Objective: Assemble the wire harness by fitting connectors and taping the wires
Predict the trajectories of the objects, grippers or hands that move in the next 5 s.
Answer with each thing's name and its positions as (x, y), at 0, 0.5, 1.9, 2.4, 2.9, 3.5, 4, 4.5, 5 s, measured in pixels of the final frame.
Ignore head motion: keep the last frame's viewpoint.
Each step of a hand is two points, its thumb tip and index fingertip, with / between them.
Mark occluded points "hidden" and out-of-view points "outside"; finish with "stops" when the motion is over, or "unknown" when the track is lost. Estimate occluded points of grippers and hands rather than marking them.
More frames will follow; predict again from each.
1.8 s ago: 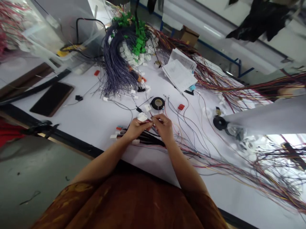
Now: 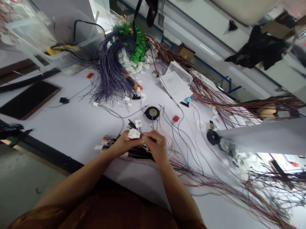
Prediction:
black tape roll: (153, 113) (153, 113) (157, 140) (151, 153) (158, 142) (159, 143) (153, 157) (166, 148) (158, 146)
wire harness with taped branches and white connectors: (149, 153) (149, 153) (147, 158) (142, 159) (147, 161) (153, 163) (153, 161) (155, 160) (157, 159)
right hand: (143, 137)/(142, 138) (143, 136)/(141, 136) (159, 135)/(158, 132) (150, 152)/(149, 143) (159, 138)/(160, 135) (159, 142)/(160, 137) (153, 167)/(158, 154) (166, 147)/(168, 140) (163, 151)/(162, 148)

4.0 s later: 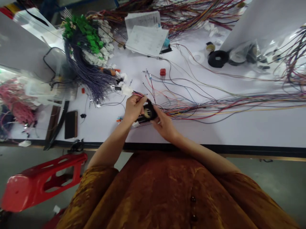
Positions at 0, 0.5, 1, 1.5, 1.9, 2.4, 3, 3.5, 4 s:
black tape roll: (149, 111) (159, 99) (149, 101) (161, 97) (164, 103) (161, 101) (156, 99) (160, 109) hidden
right hand: (154, 118)/(154, 107) (160, 99)/(160, 93) (156, 102)/(156, 102) (161, 98)/(160, 91) (164, 106)/(163, 96) (156, 113)/(154, 107) (159, 97)/(152, 86) (159, 111)/(158, 106) unknown

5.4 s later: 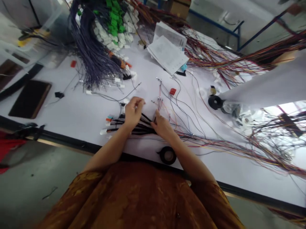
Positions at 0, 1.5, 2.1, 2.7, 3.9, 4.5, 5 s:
light blue connector: (184, 67) (184, 67) (184, 67) (184, 67) (184, 67) (154, 98) (151, 111)
left hand: (142, 102)/(142, 104) (146, 116)/(150, 114) (141, 114)/(141, 111) (148, 115)/(148, 115) (148, 103)/(144, 108) (151, 111)/(150, 96) (150, 110)/(153, 109)
right hand: (152, 122)/(154, 111) (161, 118)/(159, 118) (163, 114)/(163, 116) (156, 122)/(151, 116) (193, 76)/(194, 76) (165, 105)/(166, 109) (161, 118)/(165, 122)

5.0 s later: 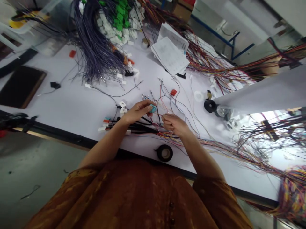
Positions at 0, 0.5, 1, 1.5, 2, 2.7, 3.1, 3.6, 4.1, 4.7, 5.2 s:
light blue connector: (153, 109) (144, 107) (135, 106) (135, 106) (136, 106) (136, 106) (138, 105) (137, 101) (139, 101) (144, 104) (144, 105)
right hand: (163, 116)/(166, 121) (160, 121)/(157, 125) (147, 109)/(149, 110) (150, 113)/(151, 113) (149, 113)/(151, 114) (153, 112)/(153, 114) (162, 109)/(163, 112) (148, 104)/(148, 107) (146, 105)/(146, 109) (147, 106)/(148, 110) (147, 107)/(149, 111)

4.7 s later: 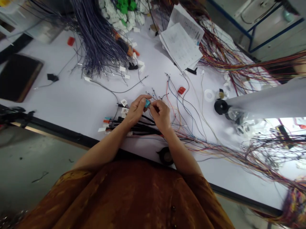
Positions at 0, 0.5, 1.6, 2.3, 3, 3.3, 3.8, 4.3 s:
light blue connector: (147, 103) (148, 105) (137, 104) (137, 104) stops
left hand: (146, 98)/(151, 98) (145, 98)/(152, 100) (140, 92)/(140, 102) (140, 94)/(139, 101) stops
right hand: (151, 106)/(152, 110) (151, 107)/(153, 112) (169, 121)/(169, 122) (169, 123)/(168, 123) (187, 107)/(185, 106) (195, 95)/(191, 97) (180, 105)/(183, 99) (168, 111)/(168, 114)

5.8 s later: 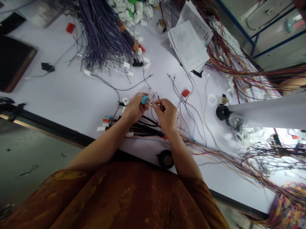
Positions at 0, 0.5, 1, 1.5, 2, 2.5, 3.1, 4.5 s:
light blue connector: (144, 100) (147, 101) (149, 103) (149, 103) (147, 102) (147, 102) (150, 105) (150, 99)
left hand: (144, 91)/(147, 95) (146, 94)/(150, 97) (148, 96)/(150, 99) (148, 96)/(151, 100) (147, 94)/(149, 99) (146, 94)/(149, 99) (150, 98)/(152, 103) (160, 118)/(162, 118)
right hand: (154, 104)/(154, 108) (152, 104)/(152, 109) (153, 105)/(153, 109) (153, 105)/(153, 110) (161, 106)/(159, 109) (155, 109)/(154, 113) (152, 108)/(151, 114) (172, 128)/(169, 129)

